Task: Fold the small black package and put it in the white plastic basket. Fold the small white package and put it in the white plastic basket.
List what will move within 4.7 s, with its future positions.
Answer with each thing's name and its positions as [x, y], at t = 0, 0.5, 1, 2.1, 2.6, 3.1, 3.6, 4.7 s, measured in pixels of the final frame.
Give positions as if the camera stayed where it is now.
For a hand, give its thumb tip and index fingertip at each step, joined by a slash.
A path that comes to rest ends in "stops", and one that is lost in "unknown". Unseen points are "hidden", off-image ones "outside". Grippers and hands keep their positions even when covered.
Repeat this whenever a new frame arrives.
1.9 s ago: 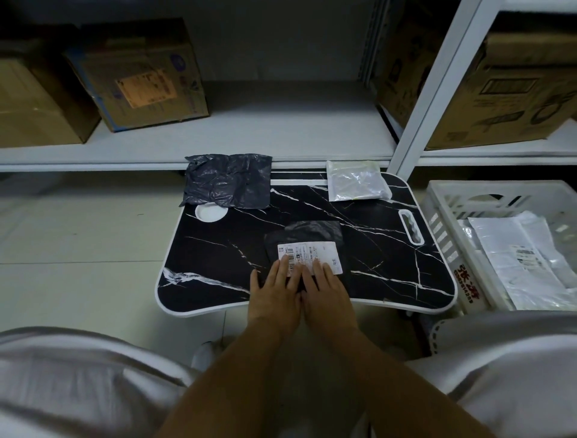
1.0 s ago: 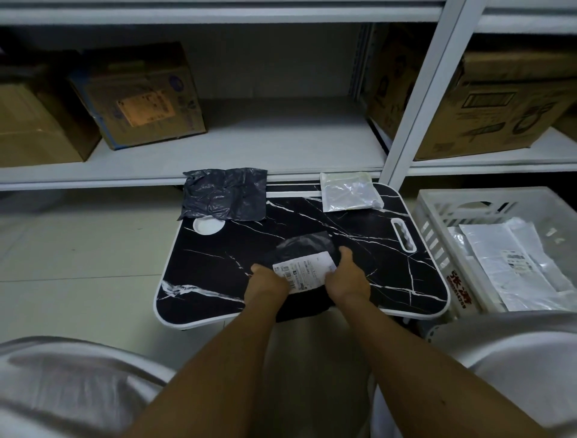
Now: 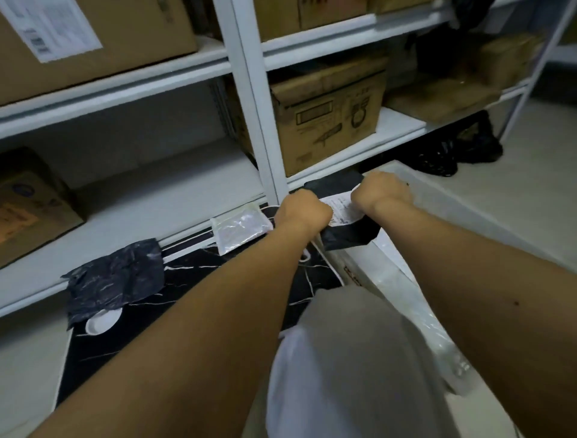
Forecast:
small black package with white label: [343, 210] [447, 284] [426, 325] [422, 328] hidden hidden hidden hidden
small white package: [241, 228] [241, 228] [241, 228] [241, 228] [241, 228] [238, 225] [208, 263] [179, 319]
left hand: [318, 209]/[316, 215] [423, 283]/[414, 289] [411, 304]/[403, 297] [360, 243]/[356, 243] [227, 263]/[223, 262] [191, 284]/[190, 280] [178, 304]/[176, 298] [182, 358]/[175, 329]
right hand: [363, 190]/[369, 185] [454, 270]/[459, 270] [412, 301]/[414, 278] [381, 272]/[391, 272] [267, 233]/[276, 233] [231, 267]/[225, 252] [201, 317]/[192, 297] [192, 369]/[202, 338]

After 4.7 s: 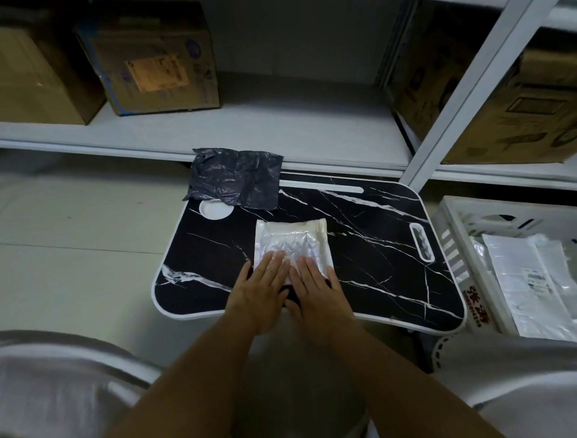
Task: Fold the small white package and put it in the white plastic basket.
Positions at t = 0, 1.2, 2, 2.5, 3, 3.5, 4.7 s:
left hand: [291, 288]/[288, 256] [295, 260]/[291, 236] [289, 251]/[285, 223] [296, 289]/[293, 254] [285, 278]/[293, 255] [297, 258]/[287, 234] [272, 251]/[268, 232]
right hand: [287, 300]/[297, 276] [292, 255]/[290, 243] [290, 242]/[291, 222] [295, 283]/[300, 263] [299, 268]/[293, 254] [297, 256]/[295, 226] [328, 246]/[338, 244]

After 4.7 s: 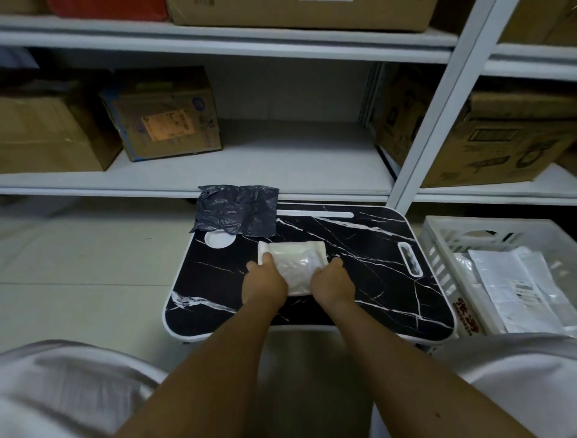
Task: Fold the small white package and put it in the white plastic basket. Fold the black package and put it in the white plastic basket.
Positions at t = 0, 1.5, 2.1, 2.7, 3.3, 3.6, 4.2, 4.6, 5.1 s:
small white package: [294, 266] outside outside outside outside outside hidden hidden hidden
left hand: [272, 272]/[267, 255] [569, 327]/[562, 323] outside [571, 360]/[576, 353] outside outside [433, 243]/[427, 246] [273, 241]/[269, 241] [212, 237]/[206, 225]

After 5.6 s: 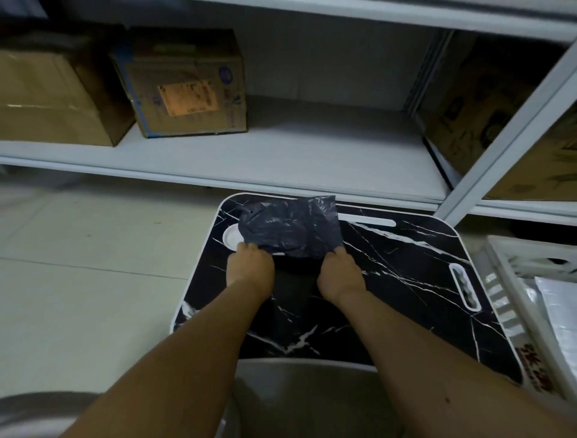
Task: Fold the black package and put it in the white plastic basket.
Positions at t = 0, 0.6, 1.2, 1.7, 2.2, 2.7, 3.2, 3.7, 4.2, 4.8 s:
wrinkled black plastic package: [290, 227] [341, 287] [339, 283] [335, 275] [334, 272] [332, 272] [339, 279] [339, 293] [337, 283] [336, 283]
left hand: [262, 261]/[260, 252] [367, 327]/[366, 327] [343, 350]/[338, 305] [337, 310]/[335, 272] [334, 293]/[333, 277] [329, 278]/[321, 257] [328, 286]/[311, 257] [336, 357]/[335, 313] [326, 317]/[330, 289] [328, 310]/[327, 297]
right hand: [329, 269]/[328, 259] [386, 300]/[394, 297] [333, 338]/[342, 322] [337, 301]/[337, 271] [336, 287]/[332, 276] [336, 277]/[334, 260] [344, 284]/[355, 260] [335, 354]/[336, 322] [336, 315]/[335, 290] [336, 305]/[336, 305]

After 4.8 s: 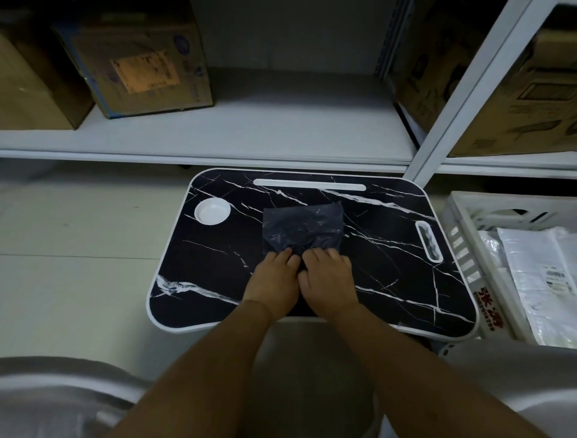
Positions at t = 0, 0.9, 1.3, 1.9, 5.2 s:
wrinkled black plastic package: [302, 246] [301, 245] [301, 245] [306, 251] [482, 259]
left hand: [297, 272]/[299, 261] [299, 250]/[296, 231] [297, 248]/[284, 229] [299, 255]/[287, 258] [460, 263]/[452, 254]
right hand: [302, 265]/[305, 267] [306, 246]/[308, 232] [308, 246]/[322, 233] [315, 254]/[342, 240] [456, 281]/[462, 265]

